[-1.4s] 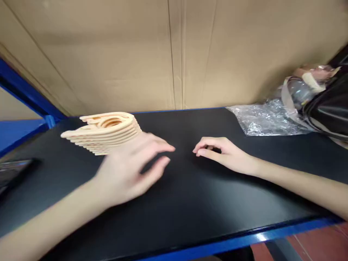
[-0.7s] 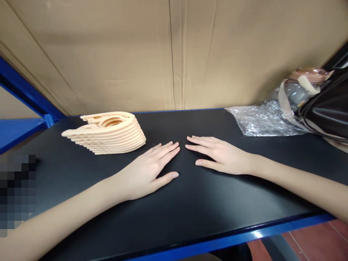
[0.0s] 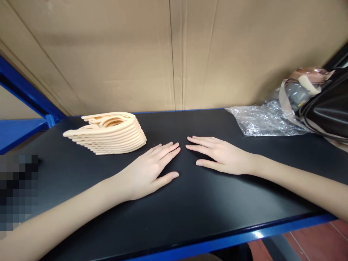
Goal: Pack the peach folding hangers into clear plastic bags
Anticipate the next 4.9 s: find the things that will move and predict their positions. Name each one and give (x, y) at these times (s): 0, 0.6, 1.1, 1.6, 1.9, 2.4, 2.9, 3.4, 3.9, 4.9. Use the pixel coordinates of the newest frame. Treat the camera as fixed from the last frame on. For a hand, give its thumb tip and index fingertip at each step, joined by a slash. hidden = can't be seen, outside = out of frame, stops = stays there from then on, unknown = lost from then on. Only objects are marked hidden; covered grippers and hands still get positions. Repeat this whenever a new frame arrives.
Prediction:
clear plastic bag: (265, 121) (265, 121) (265, 121) (266, 112) (208, 148) (204, 147) (210, 151) (209, 151) (201, 140) (201, 165)
left hand: (178, 175)/(181, 150) (178, 174)/(181, 152) (177, 174)/(181, 152) (177, 174)/(181, 152) (175, 168)/(179, 141) (165, 158)/(179, 145) (167, 156)/(177, 139) (167, 152)/(174, 138) (165, 150)/(169, 147) (163, 151)/(170, 146)
right hand: (198, 164)/(187, 147) (198, 165)/(186, 147) (227, 122)/(233, 111) (247, 117)/(248, 118) (216, 144)/(203, 135) (205, 164)/(199, 157) (203, 201)/(212, 194) (201, 195)/(207, 199) (219, 157)/(220, 163) (215, 177)/(209, 175)

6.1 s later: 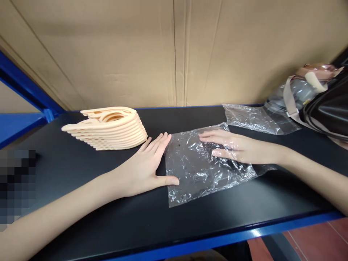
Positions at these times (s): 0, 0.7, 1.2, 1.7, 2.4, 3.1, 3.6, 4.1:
clear plastic bag: (209, 163) (203, 167) (204, 166) (202, 168) (197, 166) stops
peach folding hanger: (105, 118) (105, 118) (105, 118) (105, 118) (105, 118) (105, 118) (105, 117) (119, 109)
left hand: (180, 181)/(171, 135) (177, 158)/(169, 135) (175, 153)/(167, 131) (167, 146)/(170, 137) (158, 145)/(162, 140) unknown
right hand: (214, 155)/(199, 140) (207, 174)/(188, 153) (208, 174)/(187, 156) (205, 174)/(187, 154) (229, 169)/(207, 147) (224, 138)/(225, 142) (221, 139)/(221, 143) (221, 140)/(217, 141)

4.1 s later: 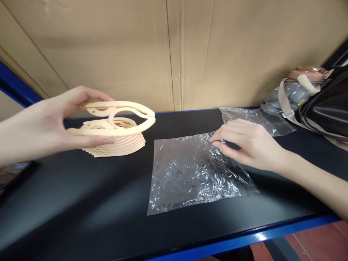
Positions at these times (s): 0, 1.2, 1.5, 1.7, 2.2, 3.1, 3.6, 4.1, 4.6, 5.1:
clear plastic bag: (195, 172) (196, 173) (197, 173) (197, 174) (197, 174) (193, 178) (193, 178) (192, 180) (192, 188) (191, 187)
peach folding hanger: (115, 118) (236, 133) (235, 140) (220, 146) (208, 149) (186, 152) (181, 155) (177, 157) (182, 163) (180, 162)
left hand: (118, 127)/(110, 103) (171, 165)/(168, 138) (171, 161)/(168, 140) (170, 160)/(168, 139) (168, 158)/(168, 142) (173, 167)/(178, 159) (169, 162)/(172, 143) (175, 171)/(174, 147) (178, 175)/(177, 150) (175, 174)/(171, 152)
right hand: (217, 144)/(214, 145) (244, 143)/(227, 114) (244, 151)/(225, 126) (229, 158)/(213, 133) (222, 161)/(207, 137) (207, 155)/(201, 137) (208, 156)/(200, 138) (208, 159)/(196, 135) (206, 171)/(194, 130) (206, 164)/(194, 134)

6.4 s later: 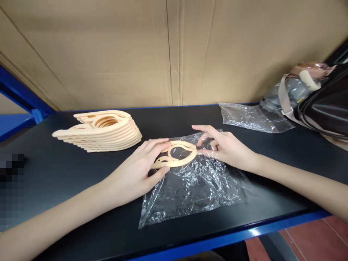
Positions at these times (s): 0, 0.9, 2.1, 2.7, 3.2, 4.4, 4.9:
left hand: (168, 166)/(174, 146) (169, 169)/(173, 140) (162, 159)/(172, 135) (160, 159)/(172, 138) (160, 158)/(172, 138) (100, 122)/(109, 102) (93, 132)/(98, 108)
right hand: (197, 153)/(191, 129) (200, 151)/(195, 125) (199, 156)/(191, 131) (199, 154)/(192, 131) (199, 154)/(192, 131) (218, 127)/(208, 114) (215, 129)/(207, 116)

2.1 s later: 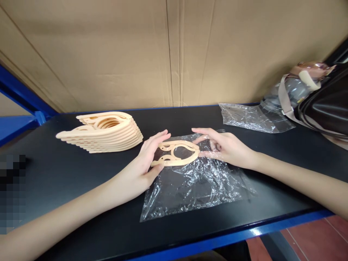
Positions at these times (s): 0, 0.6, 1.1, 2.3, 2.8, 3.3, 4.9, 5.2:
peach folding hanger: (100, 124) (100, 124) (100, 124) (100, 124) (98, 123) (122, 113) (242, 139) (230, 157)
left hand: (163, 159)/(173, 135) (161, 159)/(173, 139) (161, 158)/(173, 138) (103, 123)/(111, 103) (95, 133)/(100, 109) (112, 129)/(112, 93) (164, 168)/(171, 163) (164, 171)/(172, 163)
right hand: (199, 156)/(192, 131) (200, 154)/(192, 131) (200, 154)/(193, 131) (219, 128)/(208, 115) (216, 129)/(207, 117) (215, 131)/(207, 117) (243, 148)/(225, 116) (236, 168)/(210, 133)

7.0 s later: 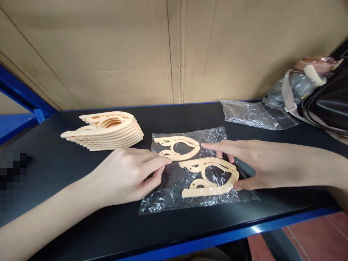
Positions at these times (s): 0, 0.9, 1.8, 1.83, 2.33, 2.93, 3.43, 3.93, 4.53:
clear plastic bag: (193, 171) (193, 171) (193, 171) (192, 171) (193, 172) (194, 168) (194, 169) (200, 137) (200, 137)
peach folding hanger: (177, 148) (177, 148) (177, 148) (177, 148) (175, 148) (171, 148) (175, 146) (176, 138) (176, 138)
peach folding hanger: (208, 177) (184, 181) (177, 180) (176, 180) (175, 180) (177, 177) (178, 176) (192, 169) (192, 169)
peach folding hanger: (103, 125) (103, 125) (103, 125) (103, 125) (103, 125) (98, 124) (118, 111) (187, 171) (189, 169)
left hand: (159, 165)/(168, 165) (173, 196)/(170, 166) (174, 188)/(172, 164) (173, 184)/(172, 162) (119, 124)/(120, 94) (114, 127)/(118, 103) (122, 125)/(117, 98) (188, 186)/(188, 152) (190, 187)/(186, 149)
right hand: (236, 187)/(202, 144) (215, 181)/(191, 149) (210, 164)/(197, 139) (210, 160)/(198, 137) (215, 147)/(200, 125) (214, 147)/(199, 126) (222, 145)/(202, 130) (200, 194)/(188, 154) (200, 191)/(183, 150)

